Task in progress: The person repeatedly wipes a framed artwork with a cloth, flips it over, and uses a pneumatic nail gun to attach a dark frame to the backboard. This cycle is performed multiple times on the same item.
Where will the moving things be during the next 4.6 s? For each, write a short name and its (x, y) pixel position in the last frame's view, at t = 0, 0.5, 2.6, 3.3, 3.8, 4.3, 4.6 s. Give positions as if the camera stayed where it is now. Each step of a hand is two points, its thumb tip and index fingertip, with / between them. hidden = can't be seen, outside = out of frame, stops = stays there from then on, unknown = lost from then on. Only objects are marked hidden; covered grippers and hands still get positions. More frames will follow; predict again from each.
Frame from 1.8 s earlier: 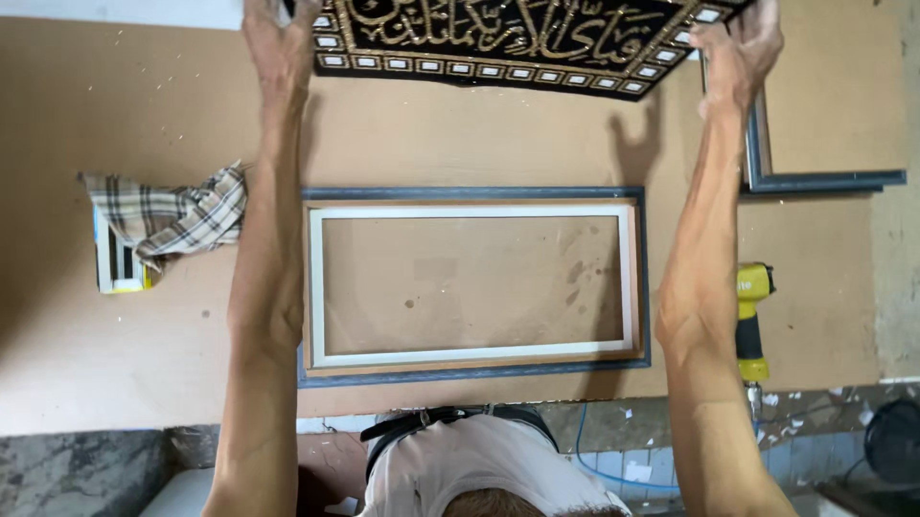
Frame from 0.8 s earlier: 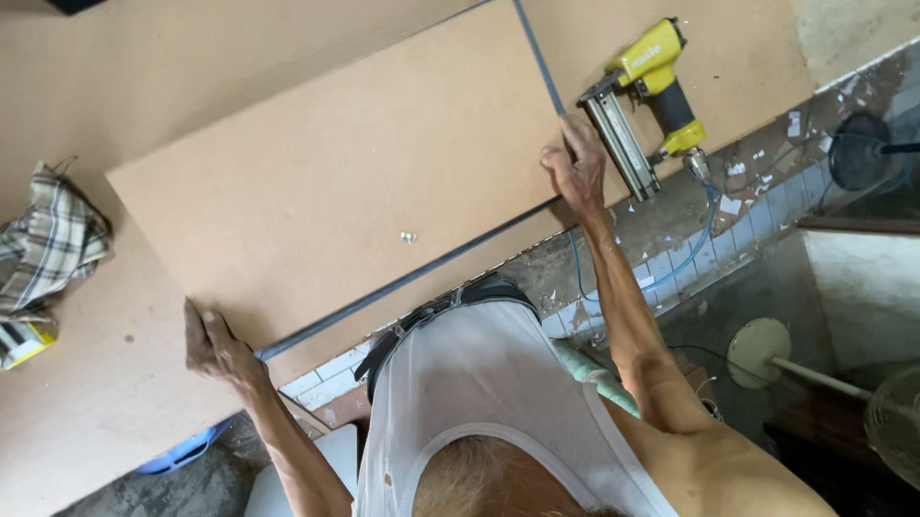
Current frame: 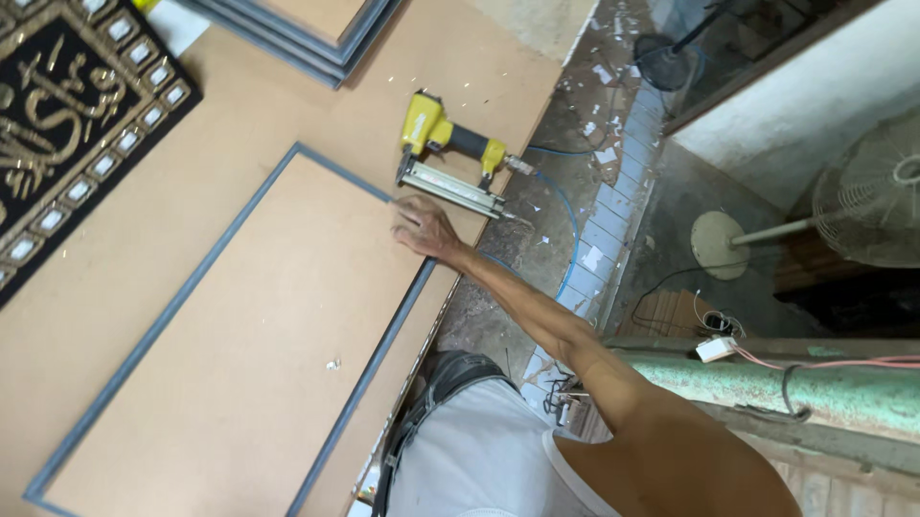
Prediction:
dark blue-grey picture frame: (237, 366) (237, 366) (255, 344) (265, 350) stops
black and gold calligraphy panel with brown backboard: (237, 366) (241, 358) (259, 341) (265, 350) stops
yellow pneumatic nail gun: (443, 151) (443, 151) (443, 151) (446, 154) (437, 167) (452, 183) (581, 117)
left hand: (131, 468)/(114, 477) (63, 405)/(64, 402) (289, 502)/outside (346, 219)/(280, 206) (344, 190)/(281, 182) (345, 194)/(273, 182) (346, 182)/(286, 192)
right hand: (396, 233)/(391, 203) (435, 257)/(415, 219) (311, 167)/(311, 176) (476, 151)/(475, 121) (457, 168)/(456, 150) (461, 189)/(450, 176) (573, 137)/(578, 124)

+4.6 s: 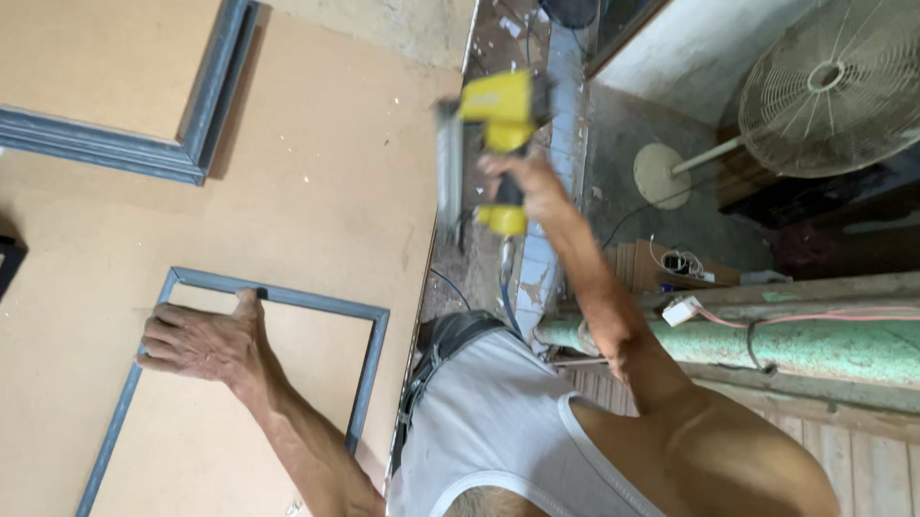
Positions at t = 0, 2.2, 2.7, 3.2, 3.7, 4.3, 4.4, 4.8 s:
dark blue-grey picture frame: (230, 424) hidden (242, 475) (223, 491) outside (216, 512) (215, 514) outside
black and gold calligraphy panel with brown backboard: (230, 424) hidden (242, 475) (223, 491) outside (216, 512) (215, 514) outside
yellow pneumatic nail gun: (492, 144) (287, 265) (256, 261) (246, 255) (181, 341) (176, 332) (176, 332) (81, 473)
right hand: (488, 166)/(491, 147) (366, 229)/(337, 214) (333, 224)/(300, 209) (344, 226)/(323, 218) (242, 281)/(220, 274) (233, 267)/(213, 262) (233, 267)/(214, 262) (202, 378)/(181, 367)

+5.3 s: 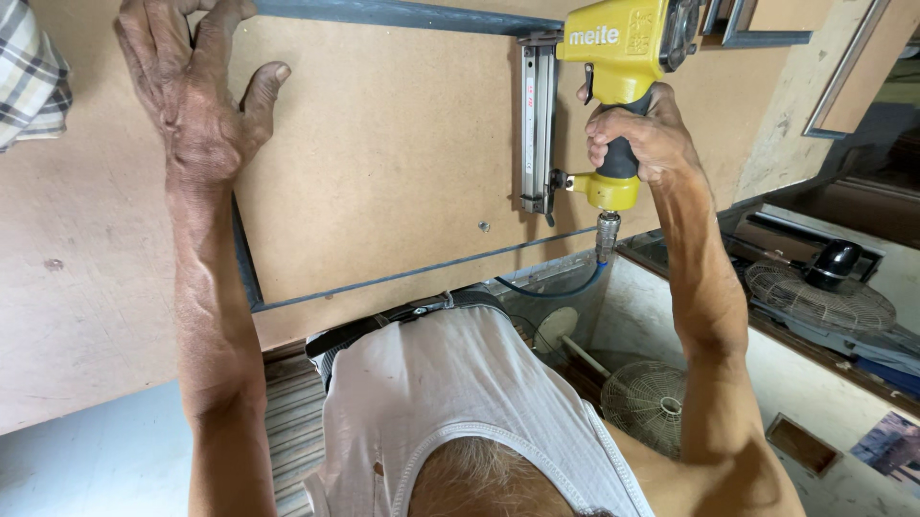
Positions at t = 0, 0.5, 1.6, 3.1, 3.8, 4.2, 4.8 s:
dark blue-grey picture frame: (417, 151) (406, 152) (389, 147) (369, 137) (369, 155) (393, 178) (421, 159)
black and gold calligraphy panel with brown backboard: (417, 151) (406, 152) (381, 149) (369, 137) (369, 155) (387, 173) (421, 159)
yellow pneumatic nail gun: (604, 93) (560, 94) (479, 36) (398, 172) (381, 170) (438, 218) (447, 242)
left hand: (290, 91)/(247, 23) (297, 73)/(255, 8) (305, 51)/outside (300, 240)/(254, 214) (293, 233)/(255, 213) (302, 257)/(277, 235) (296, 262)/(305, 239)
right hand: (596, 129)/(587, 98) (549, 148)/(534, 110) (451, 107)/(434, 67) (382, 264)/(348, 211) (368, 271)/(344, 231) (433, 300)/(403, 264) (437, 312)/(438, 301)

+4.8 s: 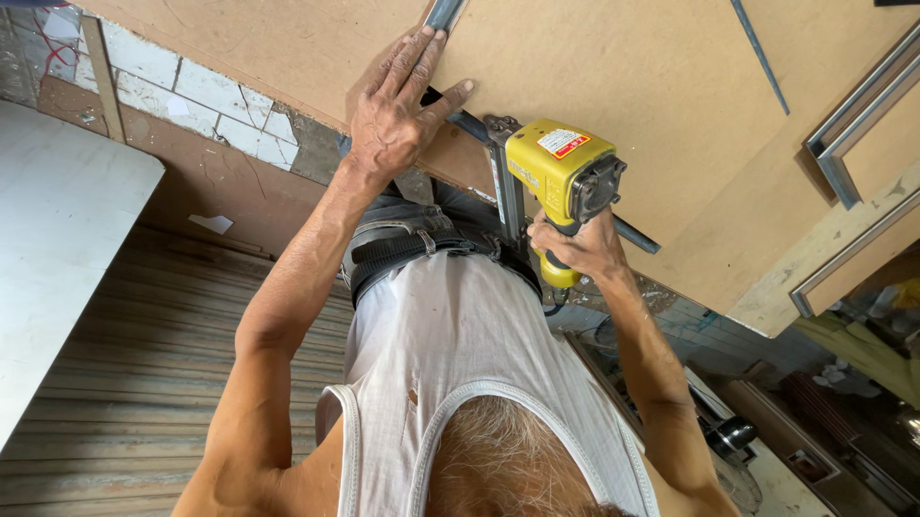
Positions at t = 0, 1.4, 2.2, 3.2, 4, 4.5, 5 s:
dark blue-grey picture frame: (618, 79) (525, 118) (499, 113) (533, 62) (609, 208) (791, 239) (856, 139)
black and gold calligraphy panel with brown backboard: (618, 79) (525, 118) (499, 113) (533, 62) (609, 208) (791, 239) (856, 139)
yellow pneumatic nail gun: (556, 184) (609, 250) (661, 302) (723, 250) stops
left hand: (444, 103)/(470, 86) (515, 175)/(538, 159) (578, 211)/(597, 199) (472, 27)/outside (652, 47)/outside (843, 206)/(868, 186) (541, 192)/(543, 165)
right hand: (535, 228)/(541, 219) (566, 280)/(567, 275) (611, 321)/(617, 296) (690, 234)/(708, 229) (597, 342)/(596, 346) (678, 302)/(677, 304) (852, 165)/(850, 163)

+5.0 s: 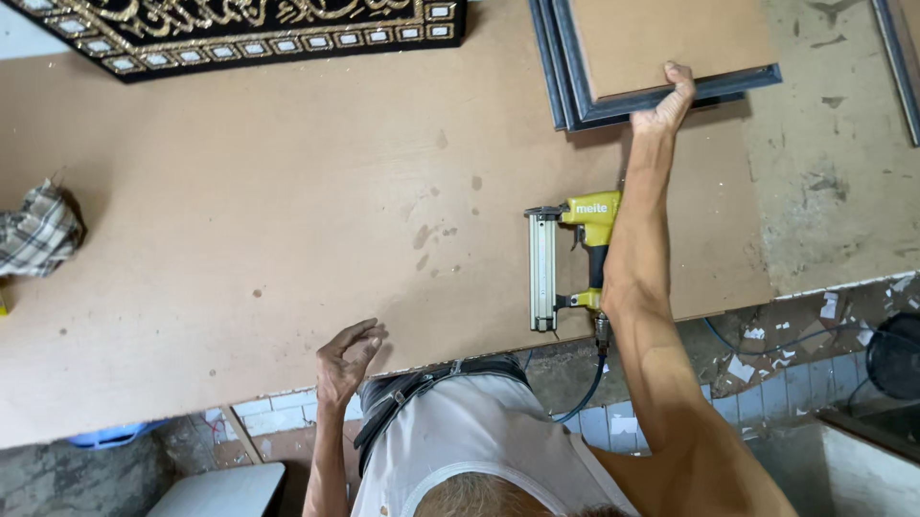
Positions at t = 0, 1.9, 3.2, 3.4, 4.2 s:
dark blue-grey picture frame: (668, 36) (328, 152) stops
black and gold calligraphy panel with brown backboard: (668, 36) outside hidden hidden hidden
dark blue-grey picture frame: hidden outside (307, 259) stops
plaid cloth: (37, 233) (37, 233) (214, 265) (365, 268) (401, 226)
left hand: (380, 340)/(373, 318) outside (270, 314)/(264, 304) (315, 314)/(316, 299) (162, 233)/(162, 217)
right hand: (679, 57)/(682, 55) outside (369, 336)/(378, 280) (415, 266)/(428, 242) (430, 284)/(441, 241)

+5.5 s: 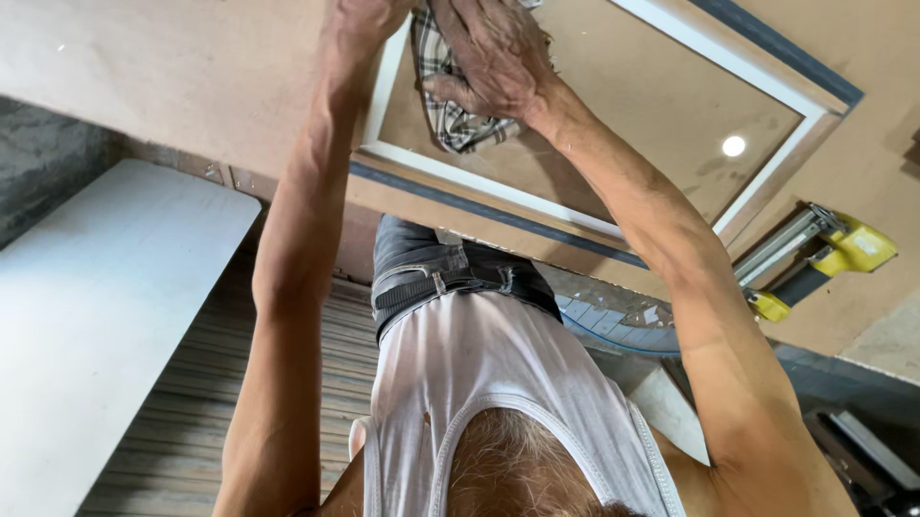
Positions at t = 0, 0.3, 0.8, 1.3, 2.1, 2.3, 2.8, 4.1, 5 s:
black and gold calligraphy panel with brown backboard: hidden hidden hidden hidden hidden hidden hidden outside (582, 70)
plaid cloth: (463, 86) (512, 150) (501, 69) (424, 56) (647, 216) (640, 159) (409, 109) outside hidden
right hand: (438, 98)/(447, 6) (480, 165)/(446, 141) (471, 61)/outside (378, 46)/outside (630, 188)/(702, 193) (611, 137)/(689, 106) (407, 66)/outside outside (717, 221)/(750, 198)

